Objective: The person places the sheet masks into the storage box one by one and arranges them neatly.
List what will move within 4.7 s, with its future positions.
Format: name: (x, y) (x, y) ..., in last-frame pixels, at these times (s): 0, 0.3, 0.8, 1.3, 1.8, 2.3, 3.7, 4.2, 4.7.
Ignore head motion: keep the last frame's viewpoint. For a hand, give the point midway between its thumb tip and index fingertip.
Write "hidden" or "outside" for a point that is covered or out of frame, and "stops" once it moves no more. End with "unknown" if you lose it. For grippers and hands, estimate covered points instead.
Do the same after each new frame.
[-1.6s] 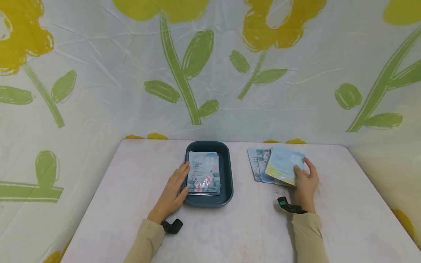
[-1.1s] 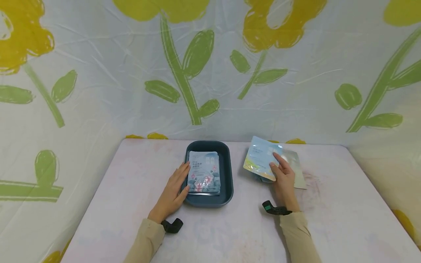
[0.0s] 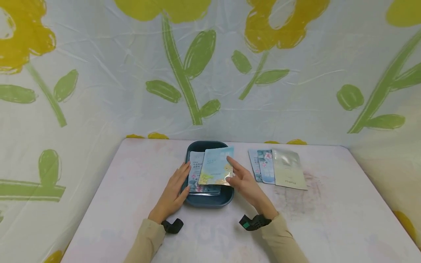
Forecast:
light blue and yellow sheet mask packet: (216, 167) (213, 168) (206, 168) (205, 169) stops
right hand: (233, 167) (229, 168) (223, 169) (221, 173) (221, 166) (237, 155) (295, 167) (299, 170) (310, 173)

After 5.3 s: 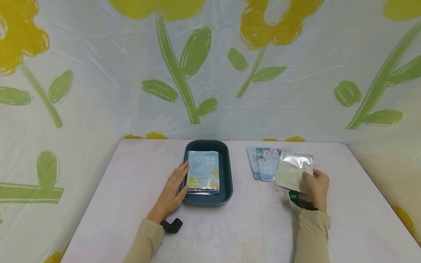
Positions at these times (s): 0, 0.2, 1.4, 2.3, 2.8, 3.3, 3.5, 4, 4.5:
silver foil sheet mask packet: (294, 171) (294, 170) (277, 160) (257, 153) (239, 154) (217, 161) (211, 164) (203, 168) (203, 169)
right hand: (315, 172) (316, 171) (296, 156) (276, 151) (258, 150) (237, 154) (230, 158) (224, 164) (219, 166)

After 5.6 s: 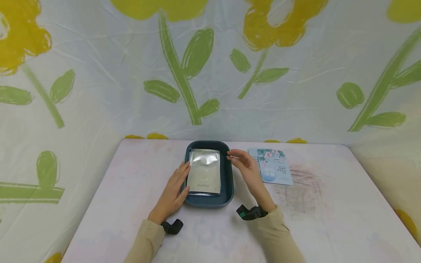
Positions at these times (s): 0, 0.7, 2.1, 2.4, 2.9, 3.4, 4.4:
blue floral sheet mask packet: (275, 167) (275, 167) (273, 169) (275, 167) (273, 166) (270, 164) (262, 156)
right hand: (239, 155) (278, 154) (291, 168) (296, 166) (295, 163) (291, 160) (284, 154)

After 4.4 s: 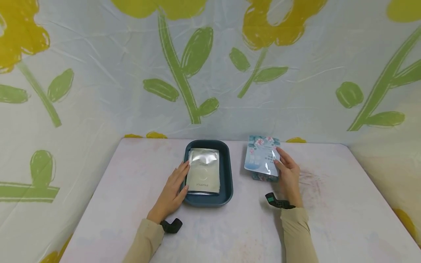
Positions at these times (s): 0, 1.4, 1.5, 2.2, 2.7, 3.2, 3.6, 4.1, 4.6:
blue floral sheet mask packet: (262, 155) (218, 158) (215, 160) (203, 167) stops
right hand: (283, 153) (238, 156) (234, 158) (222, 167) (222, 164) (223, 162) (232, 156) (252, 152) (276, 155)

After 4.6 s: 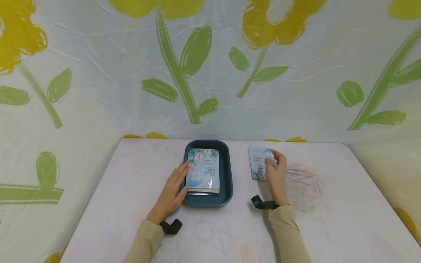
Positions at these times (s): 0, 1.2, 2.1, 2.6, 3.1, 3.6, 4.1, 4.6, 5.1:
blue floral sheet mask packet: (264, 164) (263, 164) (262, 164) (262, 163) (262, 162) (265, 162) (264, 160) (263, 154) (261, 151)
right hand: (276, 155) (275, 163) (274, 165) (274, 167) (278, 165) (284, 161) (285, 159) (283, 153) (280, 150)

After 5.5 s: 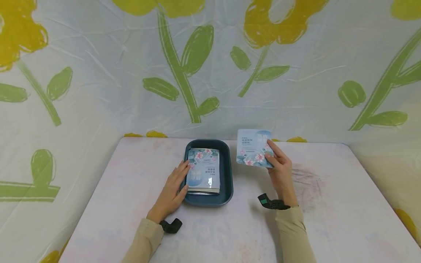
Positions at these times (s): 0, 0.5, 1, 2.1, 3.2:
blue floral sheet mask packet: (255, 148) (239, 150) (221, 162) (203, 167) (203, 170)
right hand: (275, 147) (259, 148) (237, 159) (222, 169) (226, 165)

